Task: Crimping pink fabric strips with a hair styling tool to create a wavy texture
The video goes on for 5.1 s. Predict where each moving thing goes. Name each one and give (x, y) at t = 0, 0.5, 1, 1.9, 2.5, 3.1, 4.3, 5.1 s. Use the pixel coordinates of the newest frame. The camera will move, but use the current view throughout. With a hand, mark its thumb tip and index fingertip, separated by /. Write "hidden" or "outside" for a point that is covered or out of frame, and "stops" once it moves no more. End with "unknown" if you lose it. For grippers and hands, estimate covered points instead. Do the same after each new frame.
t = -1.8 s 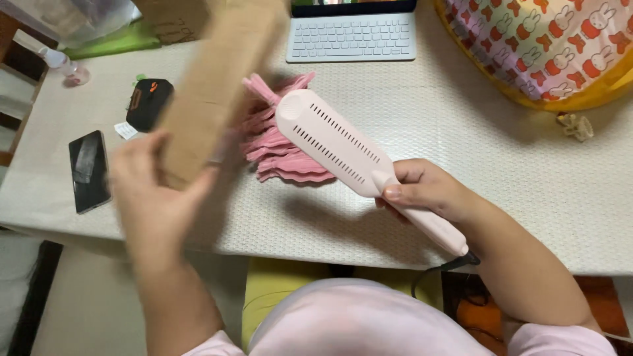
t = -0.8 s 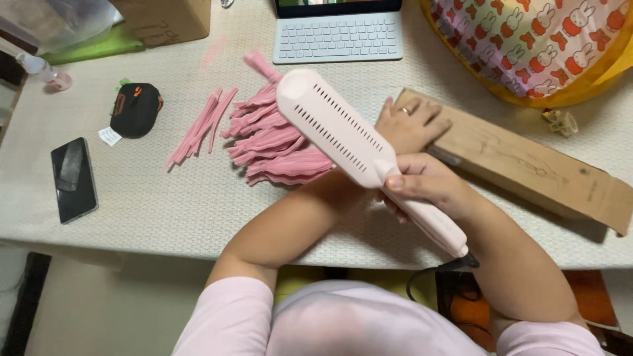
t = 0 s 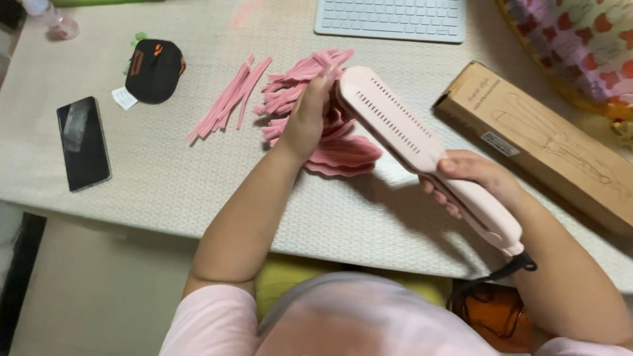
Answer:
pale pink hair straightener: (423, 156) (421, 162) (425, 188) (423, 162) (424, 160) (444, 151) (425, 169) (425, 180)
pink ribbed fabric petal: (332, 67) (333, 75) (333, 88) (342, 71) (340, 70) (365, 108) (399, 112) (407, 119)
left hand: (328, 67)/(359, 55) (355, 84)/(356, 102) (356, 105)/(369, 102) (338, 65)/(342, 74) (334, 63)/(340, 61) (316, 56)/(321, 50) (340, 76)/(340, 68) (342, 96)/(350, 102)
right hand: (439, 170)/(425, 180) (431, 179)/(429, 192) (430, 219)/(428, 211) (432, 179)/(428, 192) (435, 175)/(420, 186) (458, 164)/(427, 164) (437, 180)/(422, 192) (438, 200)/(428, 204)

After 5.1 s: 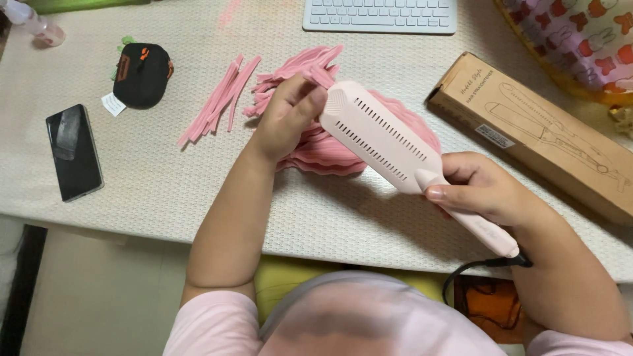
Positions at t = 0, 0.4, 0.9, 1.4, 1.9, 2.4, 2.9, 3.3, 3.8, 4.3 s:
left hand: (324, 92)/(334, 97) (305, 67)/(310, 75) (299, 70)/(307, 77) (307, 77)/(316, 79) (334, 100)/(344, 113) (334, 97)/(341, 113) (334, 94)/(339, 114) (335, 95)/(342, 111) stops
right hand: (431, 193)/(421, 196) (433, 192)/(422, 193) (432, 200)/(423, 203) (437, 194)/(426, 196) (431, 188)/(420, 193) (427, 186)/(415, 192) (424, 183)/(416, 191) (424, 184)/(413, 189) (423, 183)/(417, 192) (421, 182)/(410, 189)

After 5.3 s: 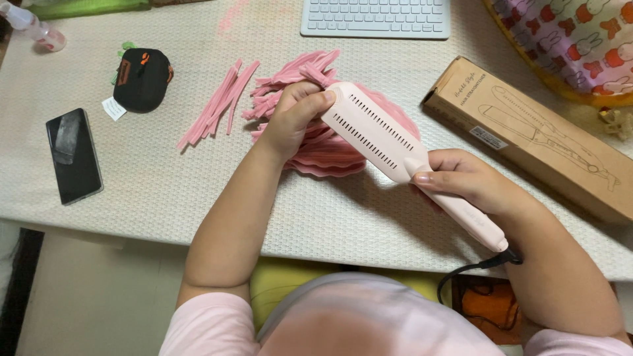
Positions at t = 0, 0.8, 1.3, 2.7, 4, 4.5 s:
pale pink hair straightener: (409, 165) (410, 166) (410, 166) (413, 159) (422, 149) (417, 156)
pink ribbed fabric petal: (385, 106) (386, 106) (385, 106) (388, 95) (339, 102) (318, 72)
left hand: (332, 95)/(340, 111) (333, 96)/(341, 111) (333, 95)/(341, 111) (320, 69)/(327, 64) (301, 62)/(302, 57) (315, 70)/(329, 82)
right hand: (419, 181)/(409, 188) (418, 182)/(411, 190) (419, 182)/(411, 190) (421, 175)/(421, 186) (434, 162)/(417, 172) (429, 170)/(424, 185)

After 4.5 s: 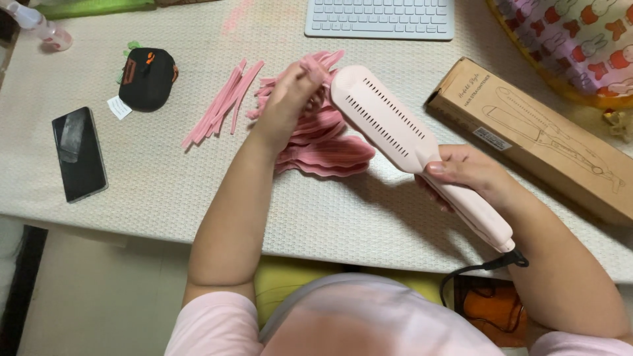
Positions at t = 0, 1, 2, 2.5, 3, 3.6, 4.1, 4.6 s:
pale pink hair straightener: (419, 156) (412, 165) (454, 121) (491, 108) (478, 105) (437, 126) (470, 112) (442, 126)
pink ribbed fabric petal: (321, 72) (308, 87) (353, 46) (402, 45) (411, 62) (439, 52) (417, 69) (454, 60)
left hand: (319, 71)/(332, 83) (333, 94)/(319, 108) (298, 63)/(290, 60) (332, 84)/(321, 83) (358, 101)/(368, 115) (367, 107)/(370, 126) (366, 105)/(370, 127) (372, 109)/(373, 131)
right hand: (432, 171)/(426, 186) (421, 180)/(422, 192) (471, 141)/(437, 137) (504, 117)/(464, 108) (481, 123)/(461, 130) (445, 144)/(431, 152) (475, 129)/(453, 131) (454, 144)/(431, 156)

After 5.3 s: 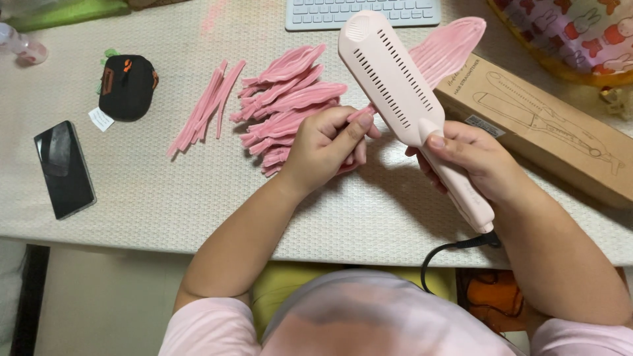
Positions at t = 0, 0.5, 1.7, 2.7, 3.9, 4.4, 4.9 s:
pale pink hair straightener: (420, 125) (412, 139) (397, 161) (420, 137) (401, 164) (401, 162) (418, 137)
pink ribbed fabric petal: (431, 61) (416, 74) (393, 101) (427, 72) (391, 104) (390, 101) (421, 71)
left hand: (367, 118)/(376, 139) (312, 86)/(336, 88) (319, 84)/(330, 103) (360, 125)/(363, 131) (323, 90)/(331, 112) (318, 89)/(329, 105) (368, 131)/(355, 145)
right hand: (433, 142)/(418, 153) (425, 161)/(421, 171) (400, 179)/(408, 194) (424, 156)/(420, 169) (400, 180)/(410, 193) (408, 179)/(414, 192) (425, 156)/(420, 169)

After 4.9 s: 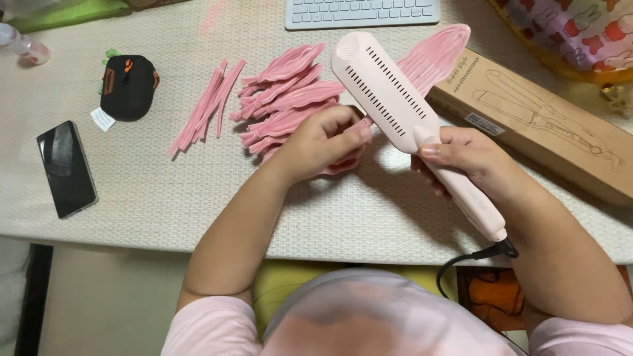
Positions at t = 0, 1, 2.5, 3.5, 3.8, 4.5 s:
pale pink hair straightener: (418, 135) (421, 130) (425, 131) (455, 108) (472, 100) (503, 95)
pink ribbed fabric petal: (421, 69) (425, 67) (432, 65) (404, 79) (404, 72) (390, 39)
left hand: (368, 129)/(355, 143) (363, 122)/(367, 146) (363, 120)/(364, 147) (352, 118)/(358, 145) (343, 113)/(347, 139) (325, 103)/(333, 129)
right hand: (425, 154)/(421, 167) (427, 147)/(418, 160) (432, 148)/(420, 162) (459, 130)/(447, 145) (475, 120)/(460, 136) (529, 96)/(473, 111)

